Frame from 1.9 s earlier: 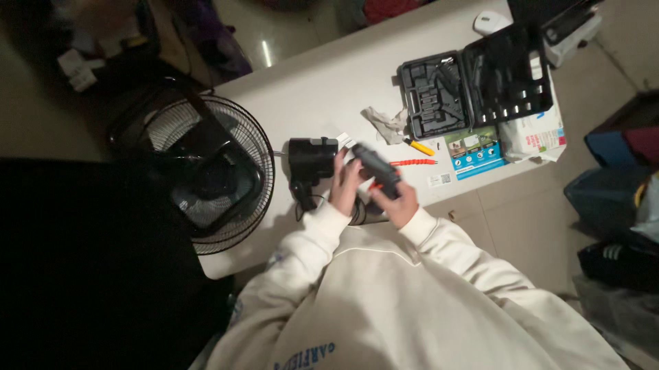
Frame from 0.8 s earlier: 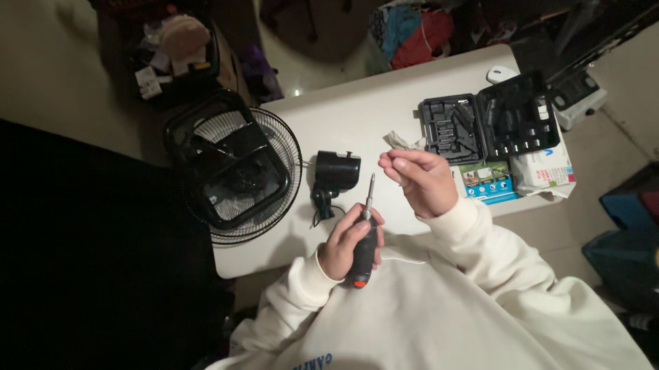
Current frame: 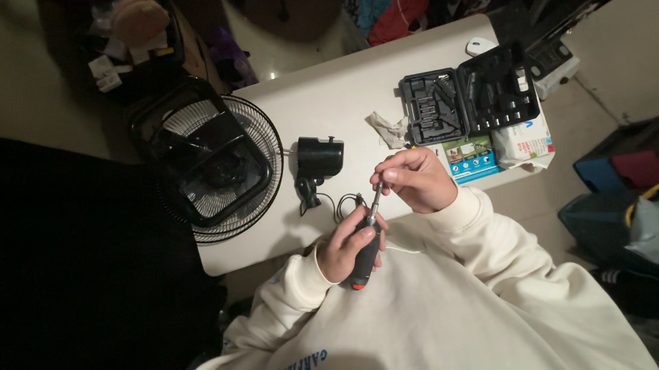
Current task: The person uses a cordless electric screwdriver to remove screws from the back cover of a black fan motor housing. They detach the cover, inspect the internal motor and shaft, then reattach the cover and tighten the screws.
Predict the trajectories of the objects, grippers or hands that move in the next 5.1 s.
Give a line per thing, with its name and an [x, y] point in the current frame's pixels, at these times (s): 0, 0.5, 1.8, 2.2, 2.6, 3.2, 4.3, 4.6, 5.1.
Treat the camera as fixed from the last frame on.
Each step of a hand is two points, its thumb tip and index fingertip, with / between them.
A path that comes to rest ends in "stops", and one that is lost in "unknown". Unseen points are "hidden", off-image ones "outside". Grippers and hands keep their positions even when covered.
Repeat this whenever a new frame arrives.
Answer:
black cordless electric screwdriver: [364, 255] [367, 253] [370, 245] [368, 240] [365, 234] [392, 205] [404, 213] [403, 211] [398, 211]
small metal screw: [382, 176] [384, 179] [385, 176] [375, 174] [344, 168] [304, 161] [310, 183] [307, 182] hidden
left hand: [371, 230]/[382, 228] [373, 230]/[383, 227] [368, 184]/[389, 174] [368, 175]/[389, 174] [348, 166]/[364, 167] [302, 163]/[312, 160] [305, 186]/[317, 177] stops
right hand: [390, 174]/[381, 169] [389, 175]/[381, 176] [388, 179]/[381, 180] [381, 181]/[369, 172] [397, 169]/[382, 141] [399, 229]/[396, 214] [409, 234]/[403, 218] [409, 236]/[399, 217] [405, 239]/[396, 221]

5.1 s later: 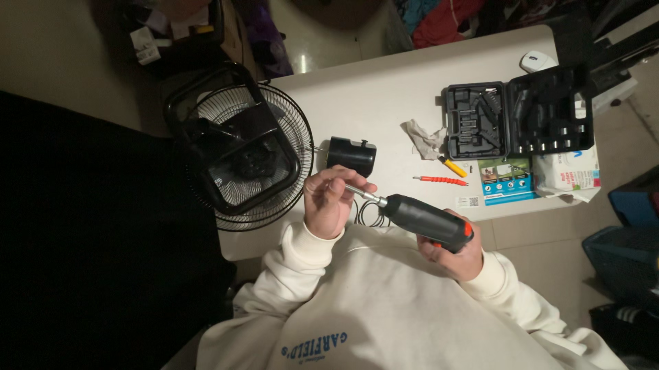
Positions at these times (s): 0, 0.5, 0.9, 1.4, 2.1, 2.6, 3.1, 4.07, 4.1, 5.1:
black cordless electric screwdriver: [426, 220] [423, 216] [422, 217] [423, 214] [425, 214] [427, 215] [428, 214] [428, 195] [428, 194] [425, 183]
left hand: [338, 184]/[351, 175] [335, 180]/[352, 175] [334, 179]/[350, 174] [334, 180]/[354, 175] [333, 178]/[358, 173] [334, 178]/[359, 173] [335, 180]/[360, 173] [413, 143]/[421, 148] [414, 142]/[422, 147] [396, 153]/[395, 171]
right hand: [430, 249]/[423, 230] [427, 239]/[420, 211] [427, 239]/[420, 223] [457, 240]/[421, 216] [459, 242]/[425, 218] [461, 245]/[426, 218] [462, 243]/[426, 217] [421, 200]/[432, 190] [420, 200]/[431, 191] [421, 193]/[441, 182]

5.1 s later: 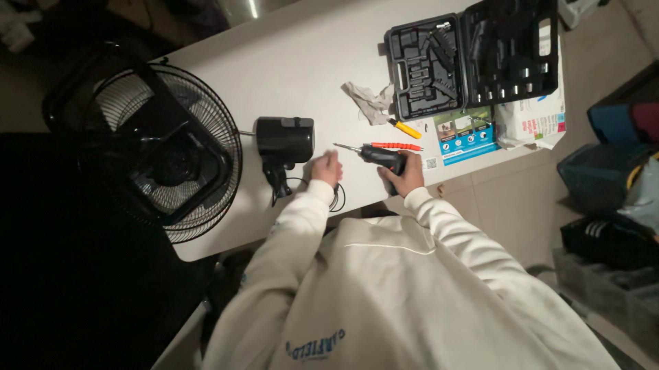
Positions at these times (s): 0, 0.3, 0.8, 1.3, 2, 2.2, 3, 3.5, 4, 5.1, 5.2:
black cordless electric screwdriver: [384, 158] [373, 161] [377, 192] stops
black fan motor housing with cord: [284, 141] [284, 141] [284, 147] [296, 169] [263, 201] [275, 245] [308, 259] [312, 265] [304, 254] [261, 211] [262, 212]
left hand: [341, 139]/[345, 157] [300, 172]/[269, 166] [293, 168]/[255, 163] [317, 193]/[303, 182] [279, 262]/[290, 242] [288, 289]/[306, 257] [318, 306]/[327, 285] [319, 317]/[327, 298] [312, 301]/[321, 288] [284, 260]/[289, 244] [283, 260]/[289, 244]
right hand: [381, 170]/[402, 154] [377, 167]/[385, 153] [338, 186]/[336, 173] [354, 176]/[360, 150] [327, 243]/[323, 186] [311, 318]/[289, 267] [303, 307]/[313, 283] [305, 297]/[320, 282] [296, 301]/[304, 259] [344, 154]/[340, 146] [343, 152]/[339, 145]

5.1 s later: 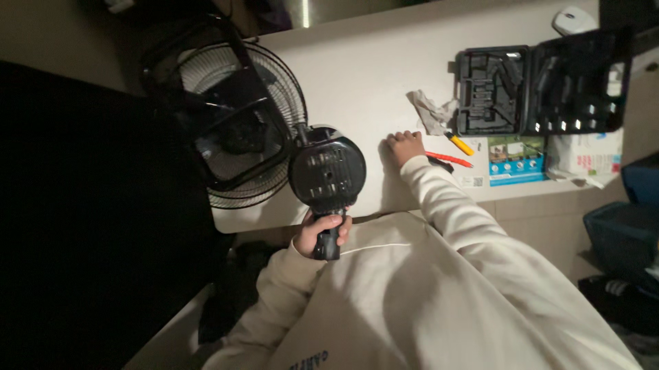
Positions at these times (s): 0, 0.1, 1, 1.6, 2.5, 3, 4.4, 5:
black cordless electric screwdriver: [439, 164] [439, 164] [439, 164] [439, 164] [439, 164] [439, 164] [481, 243] [465, 256]
black fan motor housing with cord: [326, 169] [327, 170] [360, 167] [362, 166] [365, 168] [363, 175] [349, 168] [351, 164]
left hand: [337, 219]/[344, 206] [337, 219]/[344, 206] [360, 219]/[364, 215] [361, 220]/[363, 221] [364, 222]/[366, 211] [361, 227]/[367, 210] [358, 223]/[365, 207] [360, 218]/[364, 206]
right hand: [391, 146]/[388, 137] [390, 143]/[387, 137] [382, 210]/[381, 194] [371, 218]/[386, 203] [389, 212]/[383, 191] [461, 178]/[489, 170] [499, 273]/[527, 215] [517, 279]/[514, 229]

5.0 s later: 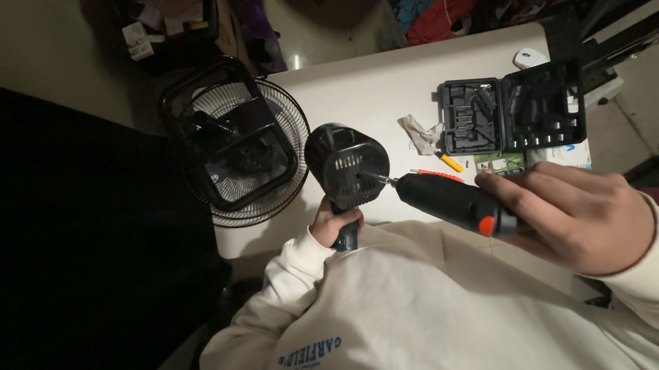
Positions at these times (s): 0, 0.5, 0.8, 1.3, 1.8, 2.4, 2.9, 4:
black cordless electric screwdriver: [450, 201] [433, 196] [422, 199] [408, 193] [406, 193] [406, 194] [411, 182] [401, 184]
black fan motor housing with cord: [347, 165] [347, 162] [345, 159] [342, 157] [341, 155] [335, 154] [329, 151] [319, 147]
left hand: [357, 213]/[361, 204] [358, 209]/[357, 200] [357, 207]/[356, 197] [355, 201]/[353, 195] [352, 201]/[353, 187] [349, 197]/[348, 186] [348, 194]/[344, 176] [344, 188]/[343, 170]
right hand: [498, 224]/[486, 172] [482, 221]/[469, 171] [485, 206]/[454, 175] [460, 202]/[436, 172] [462, 196]/[434, 170] [453, 207]/[431, 175] [435, 204]/[445, 165] [420, 205]/[435, 175]

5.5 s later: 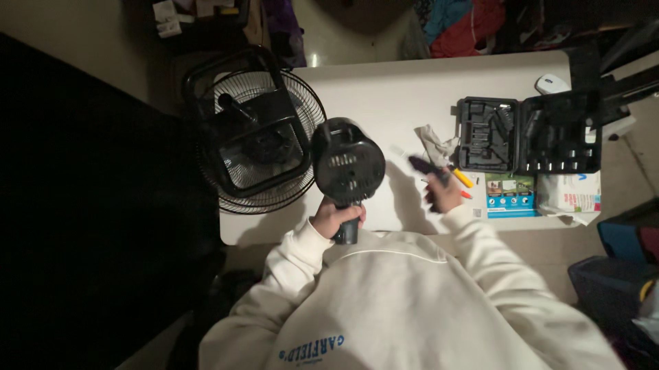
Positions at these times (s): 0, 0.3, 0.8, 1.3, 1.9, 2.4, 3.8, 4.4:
black cordless electric screwdriver: [429, 172] [405, 189] [431, 191] [431, 191] [431, 191] [431, 191] [431, 191] hidden
black fan motor housing with cord: [348, 161] [352, 165] [371, 172] [384, 180] [385, 176] [377, 176] [467, 129] [416, 173]
left hand: [360, 210]/[365, 196] [360, 217]/[365, 206] [371, 222]/[377, 214] [375, 229]/[383, 223] [379, 226]/[386, 214] [392, 219]/[384, 183] [368, 183]/[371, 164] [375, 146]/[405, 140]
right hand: [427, 173]/[431, 179] [401, 185]/[407, 188] [390, 228]/[427, 142] [396, 212]/[425, 141] [389, 220]/[413, 150] [381, 221]/[407, 159] [444, 234]/[418, 206] [416, 267]/[391, 239]

